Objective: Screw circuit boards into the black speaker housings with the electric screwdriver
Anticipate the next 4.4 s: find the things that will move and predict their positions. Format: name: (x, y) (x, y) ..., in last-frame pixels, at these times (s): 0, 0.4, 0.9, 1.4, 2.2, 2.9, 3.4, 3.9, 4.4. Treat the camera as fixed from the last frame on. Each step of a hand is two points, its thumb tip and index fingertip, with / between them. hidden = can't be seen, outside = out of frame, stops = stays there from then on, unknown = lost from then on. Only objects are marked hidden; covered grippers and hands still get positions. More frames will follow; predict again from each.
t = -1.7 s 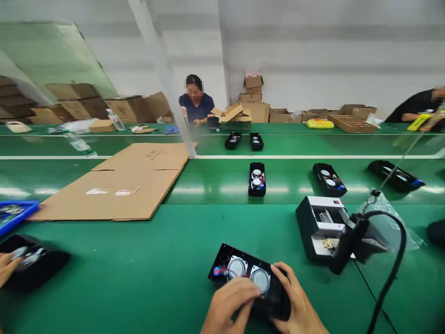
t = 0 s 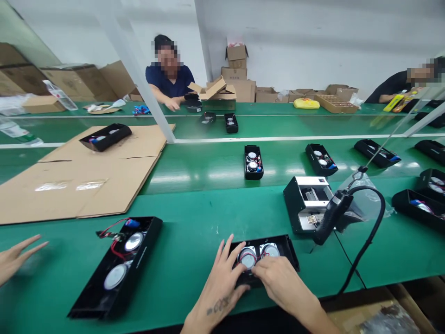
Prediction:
black speaker housing: (263, 260) (263, 261) (260, 251) (258, 243) (259, 244) (259, 261) (259, 259) (259, 257) (264, 255)
black electric screwdriver: (332, 217) (332, 217) (332, 217) (332, 217) (332, 217) (332, 217) (353, 228) (347, 204) (373, 274)
left hand: (241, 285)/(246, 273) (239, 281)/(248, 276) (243, 272)/(249, 267) (248, 259)/(234, 254) (249, 264)/(239, 260) (251, 286)/(244, 276) (251, 285)/(244, 275) (252, 283)/(244, 274) (257, 281)/(251, 273)
right hand: (259, 273)/(254, 281) (258, 288)/(250, 283) (254, 274)/(250, 268) (254, 256)/(246, 245) (252, 261)/(248, 250) (337, 228)/(354, 218) (330, 225)/(336, 221) (319, 206)/(329, 203) (324, 261)/(336, 248)

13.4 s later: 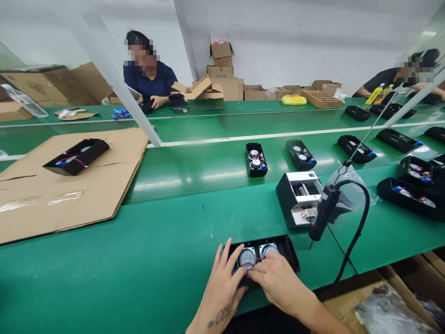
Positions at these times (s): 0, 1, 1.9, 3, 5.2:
black speaker housing: (261, 259) (262, 259) (260, 245) (259, 260) (263, 259)
small green circuit board: (249, 274) hidden hidden (261, 272) (259, 274)
black electric screwdriver: (323, 213) (323, 213) (323, 213) (345, 225) (309, 277)
left hand: (238, 279)/(244, 273) (252, 289)/(248, 275) (252, 264)/(239, 256) (252, 286)/(245, 278) (258, 282)/(254, 276)
right hand: (257, 274)/(252, 282) (264, 284)/(252, 284) (254, 259)/(245, 248) (322, 219)/(330, 218) (271, 277)/(279, 269)

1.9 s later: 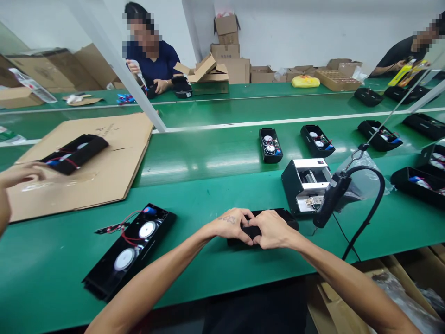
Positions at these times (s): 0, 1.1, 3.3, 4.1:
black speaker housing: (263, 229) (261, 243) stops
black electric screwdriver: (331, 200) (353, 213) (312, 260) (303, 248)
left hand: (254, 246)/(241, 238) (254, 265)/(247, 257) (260, 262)/(256, 256) (259, 261)/(256, 255)
right hand: (256, 241)/(248, 231) (328, 207)/(337, 206) (272, 258)/(281, 251) (275, 248)/(281, 242)

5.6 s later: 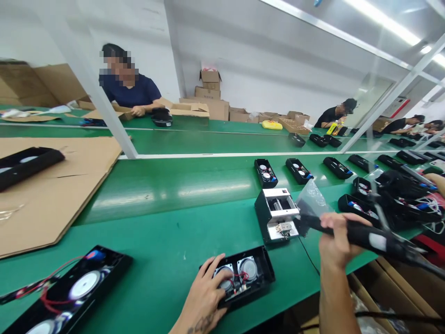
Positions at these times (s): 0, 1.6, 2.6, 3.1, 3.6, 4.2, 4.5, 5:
black electric screwdriver: (355, 234) (305, 211) (261, 273) hidden hidden (293, 263) (334, 222) (303, 218)
left hand: (232, 308)/(225, 297) (231, 307)/(225, 299) (233, 303)/(237, 287) (231, 300)/(235, 290) (234, 305)/(237, 288) (232, 306)/(229, 299) (231, 305)/(225, 300) (232, 305)/(225, 301)
right hand: (331, 213)/(344, 214) (285, 212)/(293, 212) (233, 281)/(241, 269) unknown

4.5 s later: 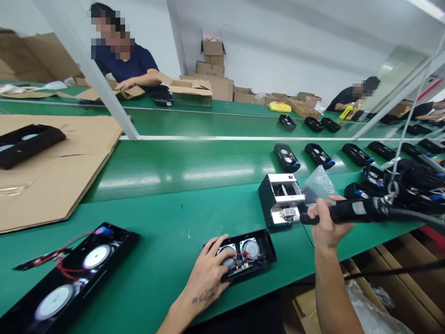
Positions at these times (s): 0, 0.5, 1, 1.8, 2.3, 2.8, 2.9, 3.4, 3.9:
black electric screwdriver: (345, 212) (310, 206) (311, 241) (325, 200) (318, 198) (326, 202) (324, 200) (329, 205) (353, 216)
right hand: (317, 201)/(329, 201) (290, 205)/(298, 203) (282, 238)/(288, 233) (303, 193)/(312, 193) (296, 194)/(304, 194) (302, 194)/(311, 196) (299, 195)/(307, 196) (305, 197)/(314, 197) (326, 206)/(336, 201)

